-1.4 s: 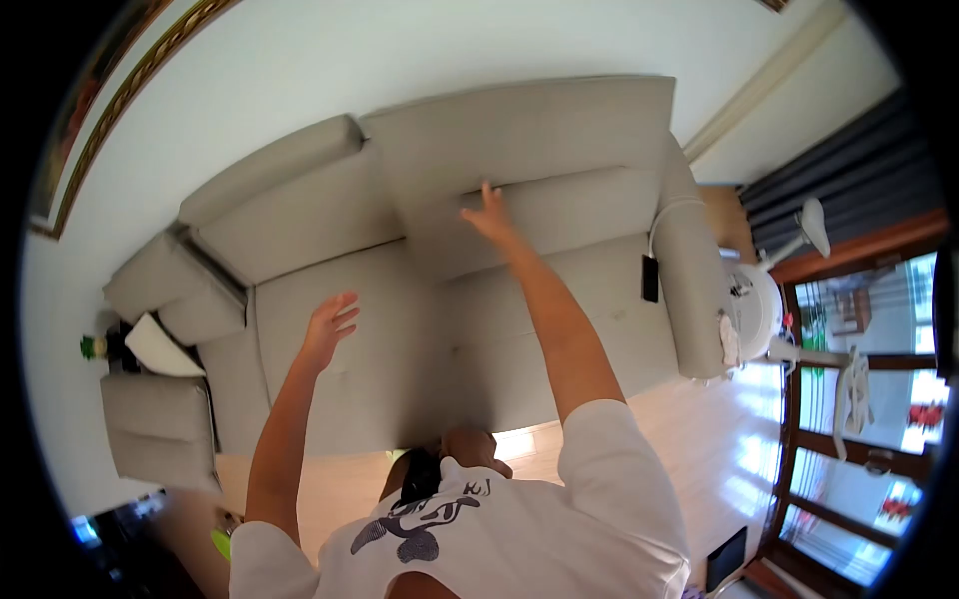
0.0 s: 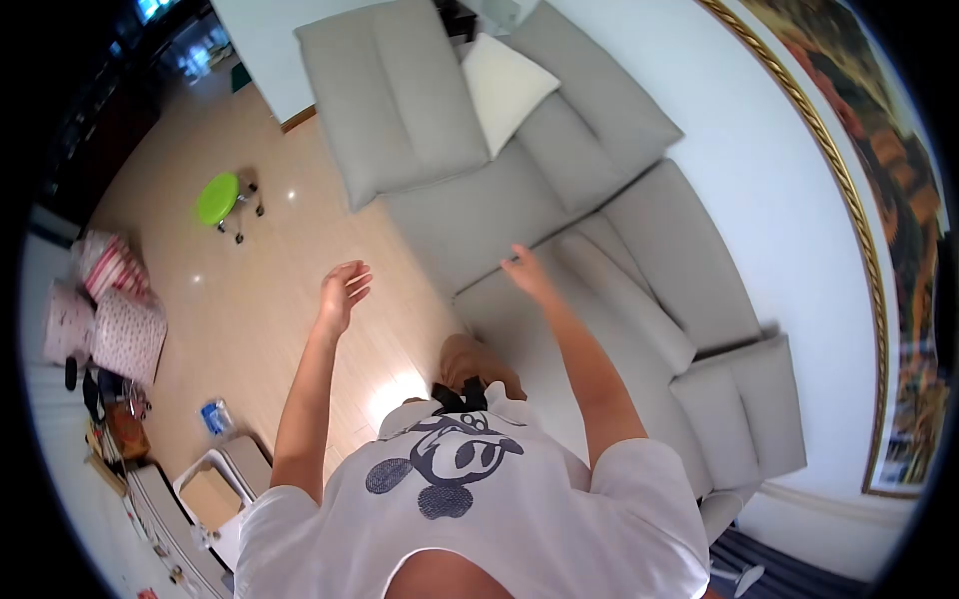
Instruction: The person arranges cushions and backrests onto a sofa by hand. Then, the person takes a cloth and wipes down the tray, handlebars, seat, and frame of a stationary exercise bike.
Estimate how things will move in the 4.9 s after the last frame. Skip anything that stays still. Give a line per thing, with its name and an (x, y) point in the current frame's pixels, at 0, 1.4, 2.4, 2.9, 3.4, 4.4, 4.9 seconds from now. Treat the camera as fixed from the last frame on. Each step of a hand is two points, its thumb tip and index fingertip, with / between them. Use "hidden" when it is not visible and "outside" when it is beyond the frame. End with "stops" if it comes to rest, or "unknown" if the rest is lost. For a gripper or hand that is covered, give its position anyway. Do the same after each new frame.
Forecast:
large grey sofa back cushion: (393, 97) (380, 74) (374, 101) (414, 225) (531, 313) (635, 338) (650, 348)
long narrow grey headrest cushion: (625, 299) (625, 299) (625, 299) (625, 299) (625, 299) (620, 306) (608, 310)
left hand: (351, 265)/(361, 262) (324, 32)/(313, 20) (330, 8)/(323, 12) (375, 75)/(371, 86) (476, 168)/(457, 180) (612, 294)/(612, 289) (603, 300)/(629, 292)
right hand: (500, 261)/(513, 248) (387, 174)/(393, 194) (449, 214)/(447, 237) (530, 371)/(520, 382) (679, 449)/(672, 465) (630, 340)/(642, 340) (619, 347)/(621, 339)

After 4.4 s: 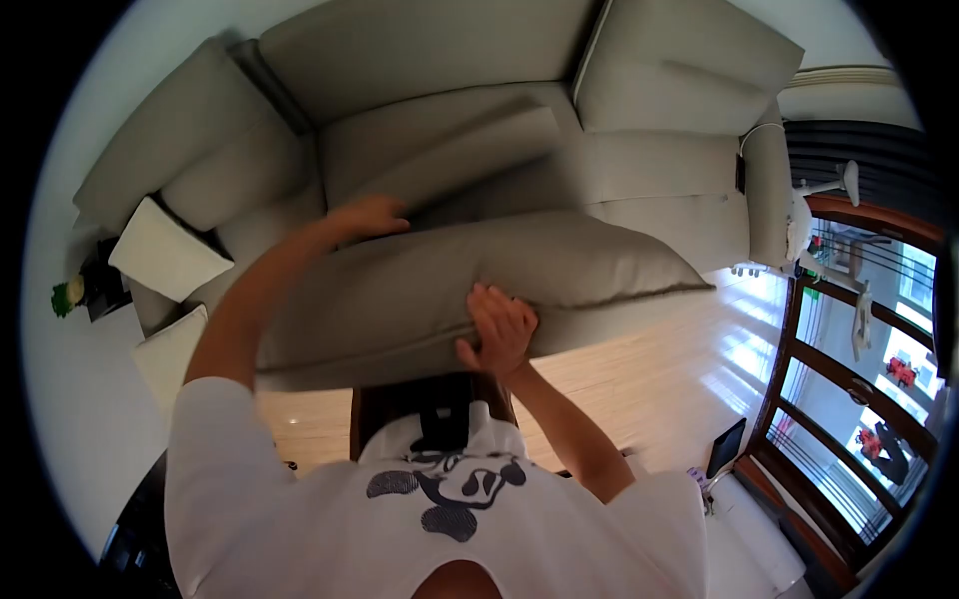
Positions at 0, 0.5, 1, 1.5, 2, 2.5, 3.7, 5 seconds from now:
large grey sofa back cushion: (465, 297) (499, 265) (461, 216) (454, 215) (484, 221) (450, 234) (417, 290) (384, 268)
long narrow grey headrest cushion: (442, 168) (447, 166) (431, 140) (430, 24) outside outside (420, 173) (418, 166)
left hand: (404, 228)/(402, 209) (423, 192)/(428, 148) (403, 158)/(407, 117) (389, 42)/outside outside (352, 22)/outside (310, 260)/(312, 261) (331, 225)/(322, 208)
right hand: (458, 336)/(471, 297) (465, 332)/(462, 295) (453, 264)/(459, 234) (450, 253)/(460, 220) (449, 270)/(459, 235) (447, 258)/(458, 222) (556, 261)/(571, 252) (455, 254)/(463, 237)

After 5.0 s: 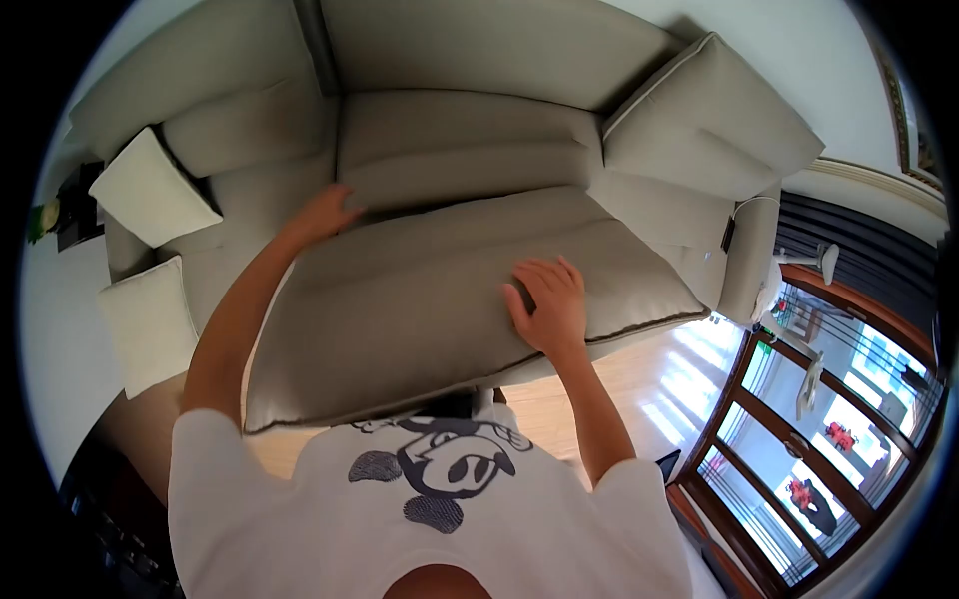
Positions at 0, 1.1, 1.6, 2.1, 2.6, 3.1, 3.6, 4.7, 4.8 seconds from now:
large grey sofa back cushion: (457, 299) (527, 236) (469, 277) (478, 252) (492, 217) (477, 208) (457, 206) (494, 113) (504, 84)
long narrow grey headrest cushion: (462, 175) (475, 154) (623, 96) outside outside outside outside stops
left hand: (357, 212)/(347, 190) (449, 171)/(449, 143) (497, 169)/(492, 96) (441, 327)/(439, 230) (470, 284)/(463, 190) (467, 279)/(463, 190) (458, 269)/(447, 201) (142, 152)/(151, 143) (149, 81)/(164, 68)
right hand: (507, 289)/(516, 274) (522, 206)/(527, 193) (560, 161)/(552, 125) (554, 104)/(615, 73) outside (656, 12)/outside (655, 154)/(666, 155) (815, 181)/(787, 171) (821, 158)/(796, 152)

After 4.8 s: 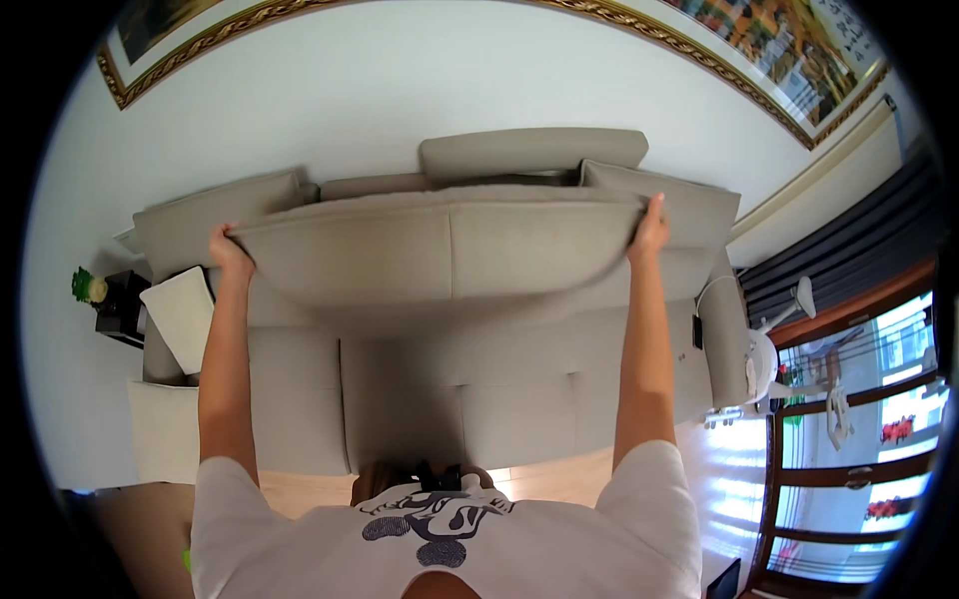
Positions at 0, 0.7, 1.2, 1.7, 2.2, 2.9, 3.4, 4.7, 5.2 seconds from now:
white and pink cleaning cloth: hidden (751, 375) (751, 375) (751, 375) (751, 375) (751, 375) (751, 375) (750, 375) (756, 401)
left hand: (222, 223)/(232, 220) (385, 309)/(383, 298) (387, 395)/(390, 390) (394, 501)/(401, 493) (469, 564)/(477, 554) (655, 525)/(654, 522) (703, 483)/(701, 483) (778, 414)/(774, 415) (776, 411)/(773, 410)
right hand: (659, 194)/(657, 208) (526, 296)/(540, 289) (563, 411)/(564, 409) (575, 517)/(572, 507) (629, 595)/(628, 585) outside/(661, 595) (701, 554)/(696, 550) (748, 391)/(750, 380) (759, 407)/(756, 409)

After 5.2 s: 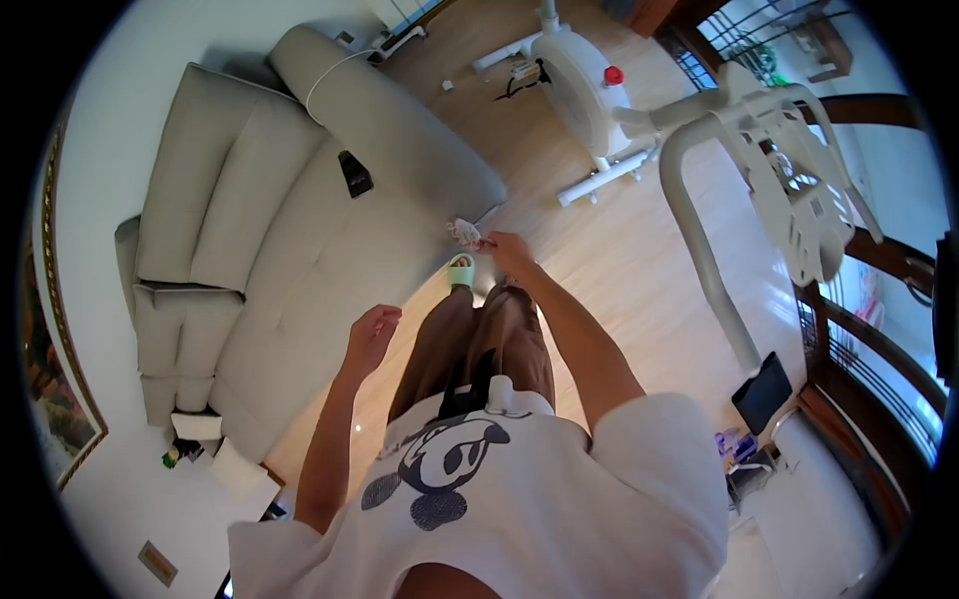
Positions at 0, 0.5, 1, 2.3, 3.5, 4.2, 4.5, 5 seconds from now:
white and pink cleaning cloth: (468, 234) (521, 369) (595, 441) (709, 274) (693, 161) (717, 130) (666, 130) (780, 108)
left hand: (393, 319)/(397, 313) (501, 366)/(515, 347) (586, 393)/(597, 377) (703, 296)/(719, 278) (724, 108)/(711, 137) (739, 133)/(756, 103) (682, 104)/(684, 97) (782, 130)/(801, 133)
right hand: (481, 244)/(486, 242) (534, 393)/(527, 370) (645, 477)/(637, 447) (757, 418)/(752, 403) (759, 336)/(755, 338) stops

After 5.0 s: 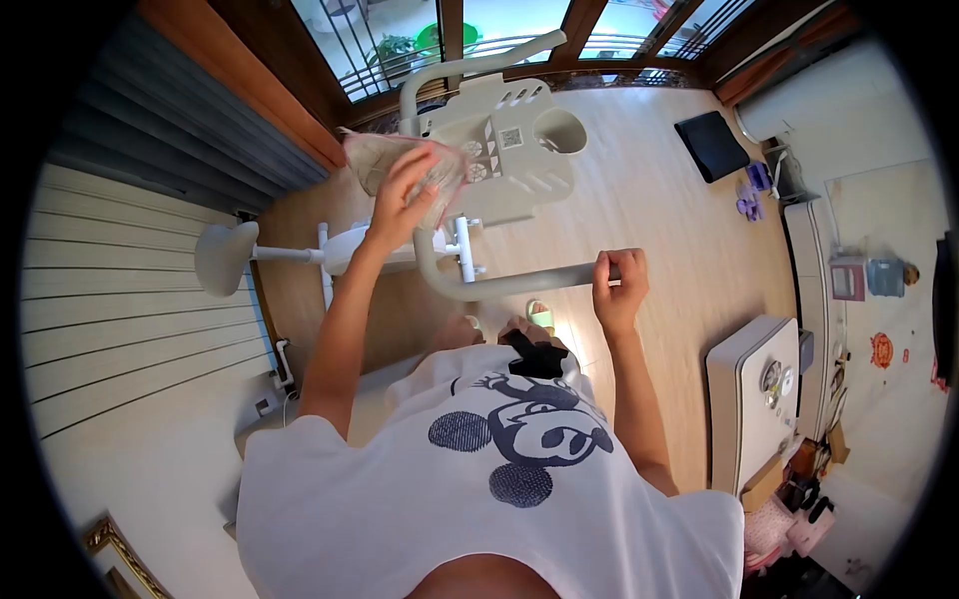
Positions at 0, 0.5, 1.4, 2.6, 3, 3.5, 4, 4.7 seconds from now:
white and pink cleaning cloth: (408, 169) (431, 166) (429, 177) (448, 183) (442, 171) (538, 199) (545, 191) (554, 230)
left hand: (425, 183)/(432, 156) (432, 140)/(418, 104) (431, 152)/(414, 122) (440, 204)/(450, 180) (422, 173)/(416, 157) (541, 218)/(557, 206) (540, 212)/(547, 199) (562, 249)/(576, 241)

